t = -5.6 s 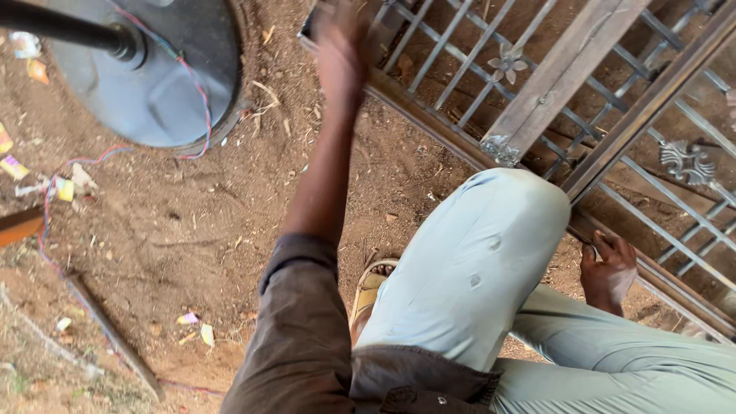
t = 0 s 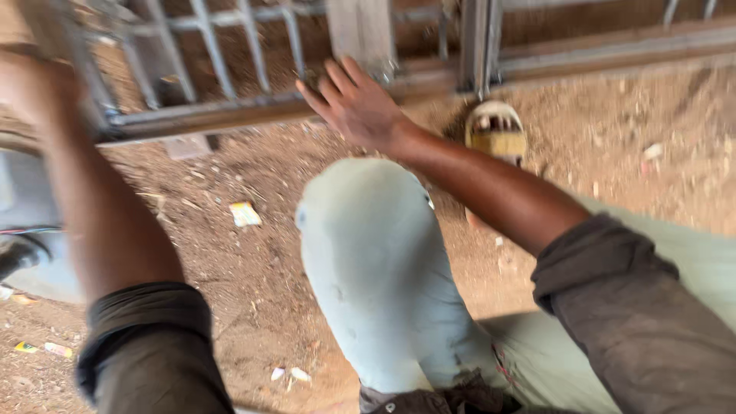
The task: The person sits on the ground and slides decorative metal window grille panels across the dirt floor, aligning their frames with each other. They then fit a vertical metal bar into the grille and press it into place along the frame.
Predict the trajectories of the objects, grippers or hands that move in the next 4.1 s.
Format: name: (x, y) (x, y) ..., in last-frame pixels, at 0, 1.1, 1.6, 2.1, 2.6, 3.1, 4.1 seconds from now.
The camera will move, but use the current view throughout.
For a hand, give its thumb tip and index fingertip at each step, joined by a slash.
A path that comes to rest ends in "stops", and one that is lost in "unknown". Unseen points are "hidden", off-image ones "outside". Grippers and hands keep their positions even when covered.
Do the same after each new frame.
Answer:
decorative metal window grille: (362, 29) outside outside outside outside outside outside
right hand: (323, 120)/(303, 82) (353, 108)/(332, 77) (365, 120)/(351, 87) (353, 127)/(338, 92) (341, 105)/(318, 86) (345, 104)/(317, 90) (357, 117)/(334, 92)

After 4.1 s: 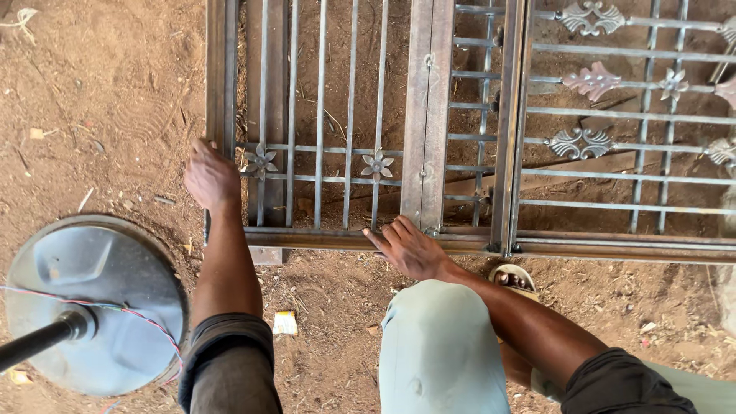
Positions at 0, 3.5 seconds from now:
left hand: (210, 144)/(206, 152) (248, 136)/(208, 121)
right hand: (384, 253)/(369, 231) (396, 236)/(386, 210)

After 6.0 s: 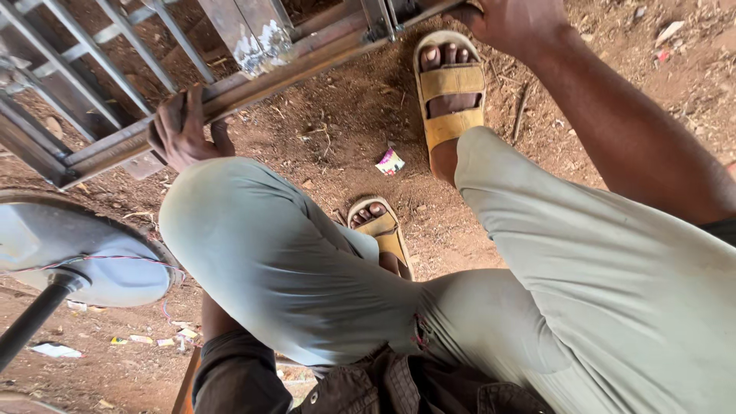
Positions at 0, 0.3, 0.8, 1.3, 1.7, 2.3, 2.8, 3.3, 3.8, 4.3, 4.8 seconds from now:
decorative metal window grille: (236, 21) (241, 18) (244, 18) (242, 7) outside outside outside outside outside outside outside
left hand: (220, 110)/(196, 84) (228, 115)/(196, 80) (243, 109)/(198, 80) (245, 112)/(203, 80) (243, 115)/(204, 79) (228, 116)/(199, 89) (224, 103)/(190, 82) (237, 95)/(208, 66) (239, 92)/(211, 64) (237, 90)/(208, 61) (243, 102)/(209, 71)
right hand: (458, 21)/outside (453, 17)/outside (474, 13)/outside (468, 9)/outside (468, 3)/outside (453, 29)/outside (431, 31)/outside outside outside outside (474, 0)/outside

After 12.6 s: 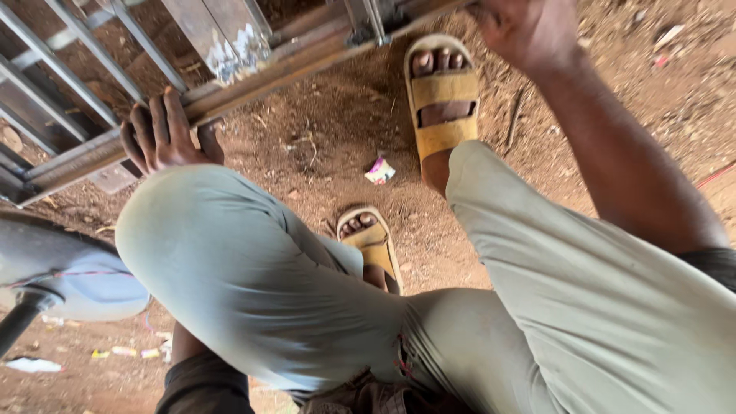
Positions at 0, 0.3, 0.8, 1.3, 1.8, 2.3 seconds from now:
decorative metal window grille: (219, 21) (224, 24) (221, 21) outside outside outside
left hand: (204, 119)/(169, 88) (206, 119)/(171, 89) (207, 113)/(173, 84) (252, 73)/(210, 45) (283, 34)/outside (307, 2)/outside

